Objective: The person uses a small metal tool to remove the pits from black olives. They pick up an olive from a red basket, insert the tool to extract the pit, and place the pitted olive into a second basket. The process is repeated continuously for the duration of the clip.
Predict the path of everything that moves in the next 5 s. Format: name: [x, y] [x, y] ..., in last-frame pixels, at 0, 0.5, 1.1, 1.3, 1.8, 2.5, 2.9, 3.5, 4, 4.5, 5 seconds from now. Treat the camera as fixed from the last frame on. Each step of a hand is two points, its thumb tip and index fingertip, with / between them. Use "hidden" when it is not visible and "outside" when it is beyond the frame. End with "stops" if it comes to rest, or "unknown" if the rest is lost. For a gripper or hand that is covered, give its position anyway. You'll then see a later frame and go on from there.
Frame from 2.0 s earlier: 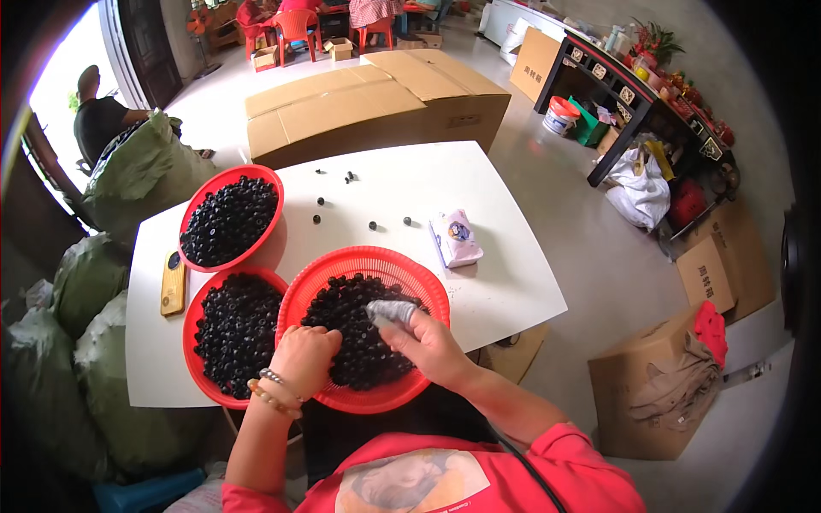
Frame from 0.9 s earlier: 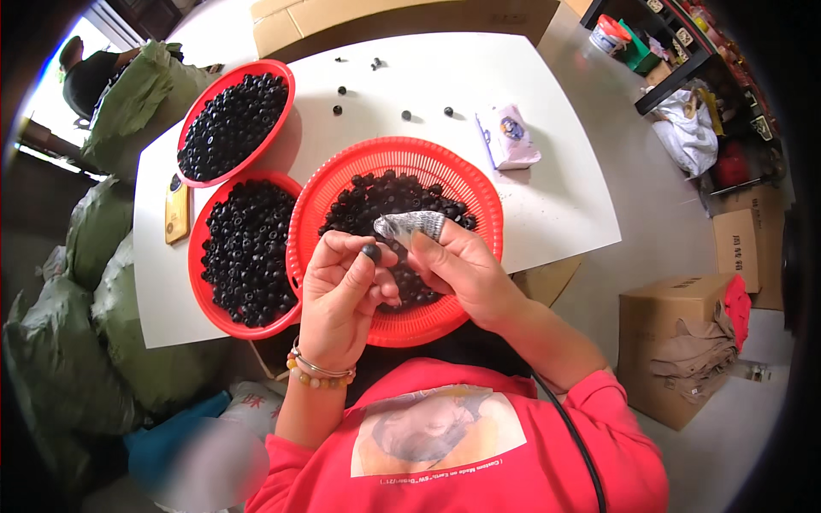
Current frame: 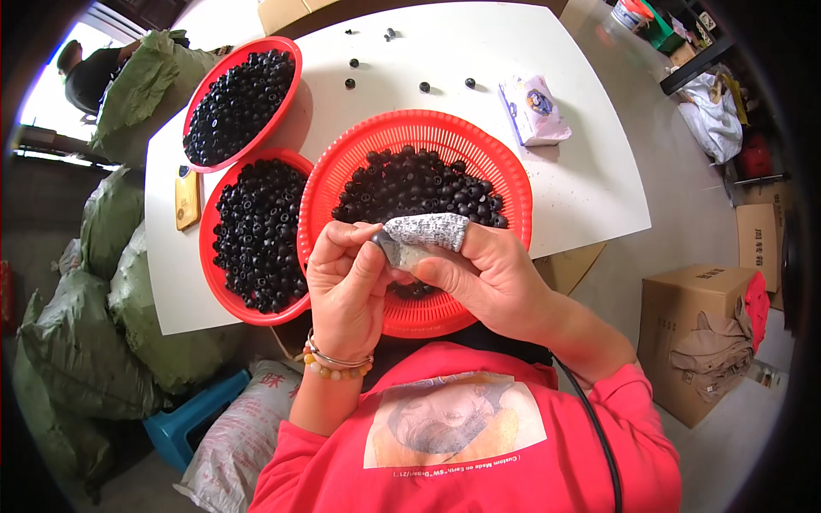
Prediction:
small metal blade tool: [413, 256] [410, 261] [408, 270] [405, 261] [400, 214] [464, 196] [459, 210] [456, 212] [428, 233] [417, 244] [412, 278]
black olive: [380, 237] [369, 239] [374, 255] [376, 254] [358, 251] hidden hidden hidden hidden hidden hidden
black olive: hidden hidden hidden hidden hidden hidden hidden hidden [397, 273] [382, 270] [376, 262]
left hand: [369, 242]/[367, 232] [350, 241]/[362, 226] [350, 246]/[358, 245] [353, 246]/[359, 246] [333, 243]/[346, 240] [266, 240]/[262, 237] [362, 258]/[362, 249] [365, 259]/[361, 252] [386, 272]/[401, 256] [370, 273]/[370, 257] [362, 265]/[365, 251]
right hand: [421, 270]/[405, 237] [426, 272]/[401, 236] [421, 280]/[399, 246] [421, 266]/[395, 244] [397, 228]/[384, 202] [470, 205]/[451, 196] [460, 219]/[442, 203] [458, 223]/[437, 202] [432, 263]/[421, 193] [435, 258]/[415, 225] [426, 295]/[405, 256]

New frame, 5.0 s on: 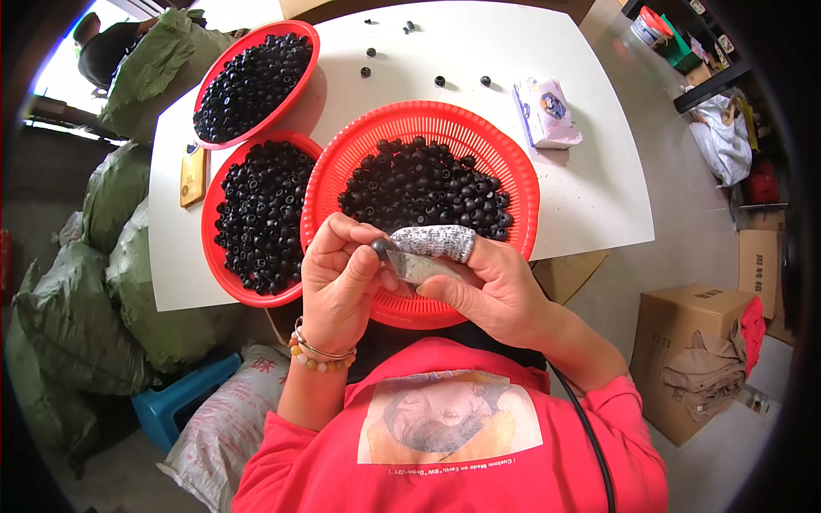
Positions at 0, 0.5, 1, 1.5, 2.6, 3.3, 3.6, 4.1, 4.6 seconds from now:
small metal blade tool: [416, 267] [415, 266] [409, 261] [408, 250] [414, 257] [413, 253] [411, 258] [413, 258] [423, 224]
black olive: [380, 248] [380, 245] [377, 239] [382, 230] [377, 235] [380, 237] [373, 237] [376, 241] [383, 242]
left hand: [365, 249]/[369, 236] [365, 244]/[370, 235] [364, 238]/[368, 230] [375, 235]/[373, 227] [350, 218]/[367, 223] [357, 223]/[370, 229] [346, 217]/[362, 225] [350, 220]/[363, 230] [355, 217]/[372, 225]
right hand: [428, 285]/[410, 244] [427, 281]/[407, 243] [424, 275]/[404, 241] [419, 264]/[402, 233] [428, 269]/[402, 236] [427, 262]/[400, 238] [425, 267]/[402, 234] [425, 271]/[402, 239] [440, 232]/[413, 225]

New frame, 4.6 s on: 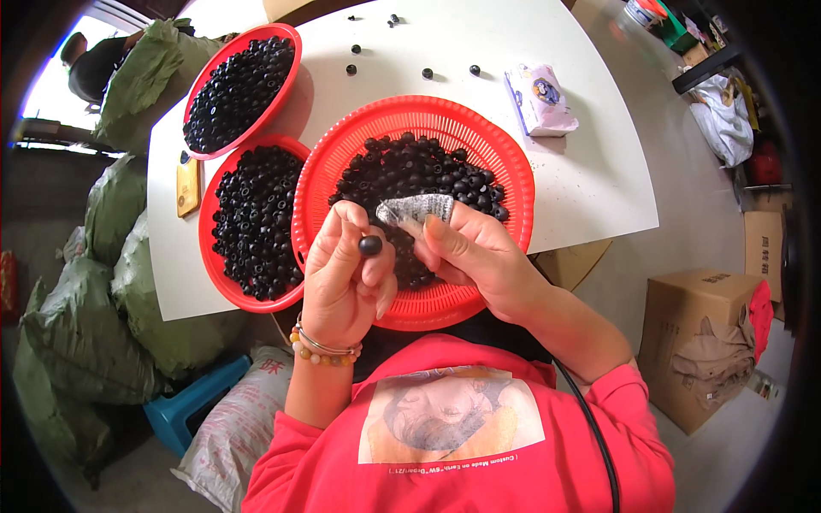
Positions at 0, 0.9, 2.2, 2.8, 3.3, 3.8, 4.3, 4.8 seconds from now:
small metal blade tool: [409, 226] [406, 230] [400, 257] [386, 211] [446, 186] [464, 189] [464, 194] [443, 223]
left hand: [341, 221]/[359, 228] [353, 241]/[358, 229] [351, 237]/[353, 228] [364, 239]/[366, 230] [210, 245]/[212, 241] [369, 249]/[361, 241] [380, 243]/[370, 237] [406, 262]/[410, 241]
right hand: [426, 233]/[400, 227] [426, 243]/[396, 217] [407, 272]/[390, 233] [390, 223]/[377, 205] [447, 198]/[431, 176] [462, 205]/[450, 177] [463, 214]/[453, 181] [433, 252]/[434, 198]

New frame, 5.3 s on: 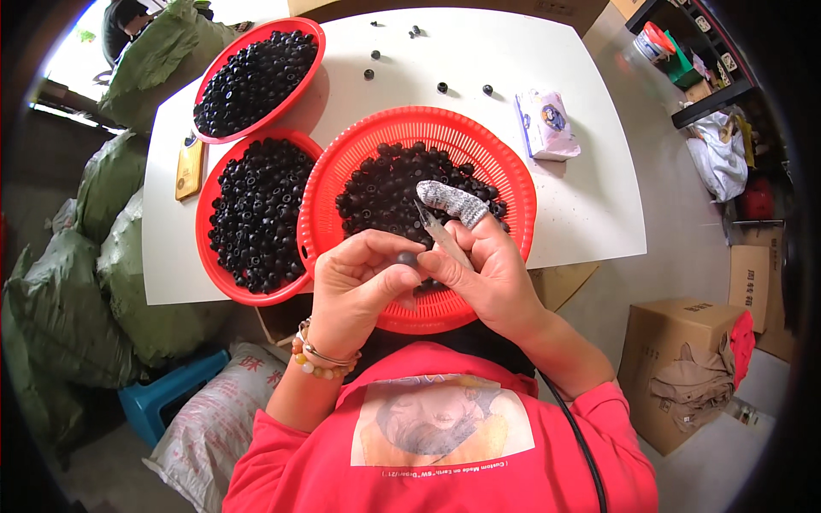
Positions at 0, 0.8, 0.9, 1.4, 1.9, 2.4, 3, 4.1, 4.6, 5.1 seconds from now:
small metal blade tool: [439, 233] [417, 258] [414, 260] [415, 260] [415, 260] [415, 260] [416, 261] [407, 263] [420, 242] [414, 267]
black olive: [407, 260] [378, 242] [382, 243] [380, 235] [382, 236] [383, 237] [386, 242] [376, 240] [369, 235] [377, 249]
left hand: [413, 270]/[416, 246] [374, 249]/[388, 205] [369, 244]/[387, 200] [366, 241]/[384, 218] [369, 238]/[382, 217] [368, 238]/[385, 218] [379, 251]/[381, 228] [358, 240]/[376, 221] [343, 229]/[376, 226] [354, 234]/[381, 235]
right hand: [427, 258]/[443, 247] [435, 272]/[419, 230] [432, 274]/[416, 232] [428, 274]/[415, 233] [427, 271]/[413, 237] [426, 272]/[411, 240] [419, 274]/[407, 240] [423, 275]/[405, 243] [440, 258]/[416, 229] [427, 287]/[406, 242]

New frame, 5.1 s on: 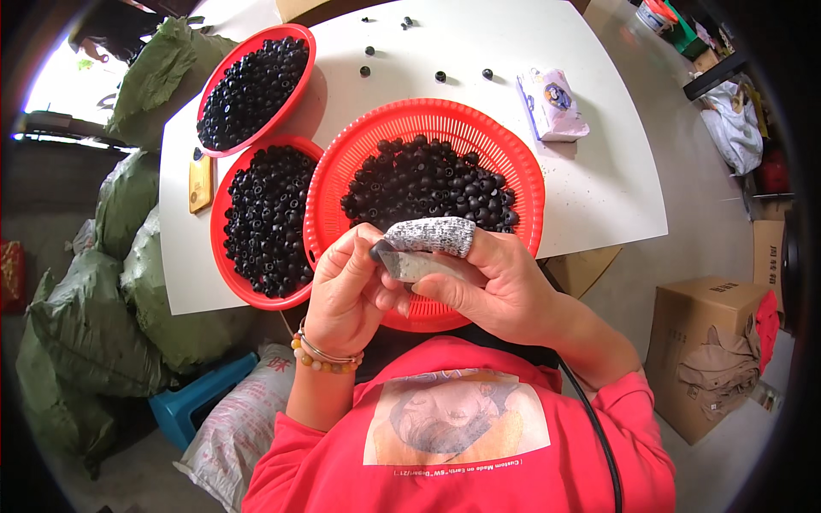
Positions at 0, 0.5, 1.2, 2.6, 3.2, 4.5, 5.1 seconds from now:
small metal blade tool: [413, 267] [415, 267] [414, 259] [422, 220] [421, 205] [468, 210] [474, 212]
left hand: [354, 237]/[382, 235] [352, 237]/[378, 254] [355, 236]/[379, 249] [364, 235]/[386, 231] [357, 238]/[375, 234] [376, 259]/[381, 254] [369, 256]/[374, 253]
right hand: [427, 286]/[404, 242] [432, 281]/[405, 242] [424, 270]/[403, 242] [438, 232]/[415, 220] [417, 217]/[401, 194] [454, 232]/[449, 185] [458, 230]/[455, 197]

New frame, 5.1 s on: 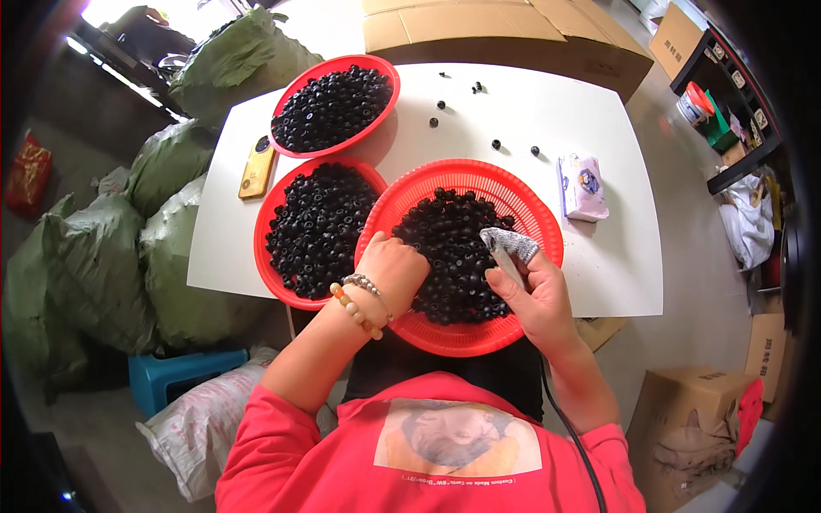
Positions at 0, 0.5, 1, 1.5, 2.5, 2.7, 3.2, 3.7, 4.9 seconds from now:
small metal blade tool: [505, 263] [503, 261] [491, 270] [479, 263] [455, 288] [455, 288] [455, 282] [449, 286] [466, 237]
black olive: hidden hidden [471, 291] [448, 277] [431, 267] stops
left hand: [401, 284]/[405, 283] [453, 282]/[449, 277] [463, 284]/[465, 281] [433, 266]/[445, 270] [417, 266]/[425, 258] [419, 263]/[427, 255] [427, 268]/[427, 262] [413, 260]/[422, 255] [412, 252]/[429, 260]
right hand: [491, 274]/[492, 248] [492, 278]/[488, 246] [483, 287]/[476, 250] [473, 272]/[461, 255] [465, 305]/[454, 269] [464, 303]/[454, 267] [458, 297]/[451, 265] [458, 301]/[446, 267] [466, 250]/[451, 240]

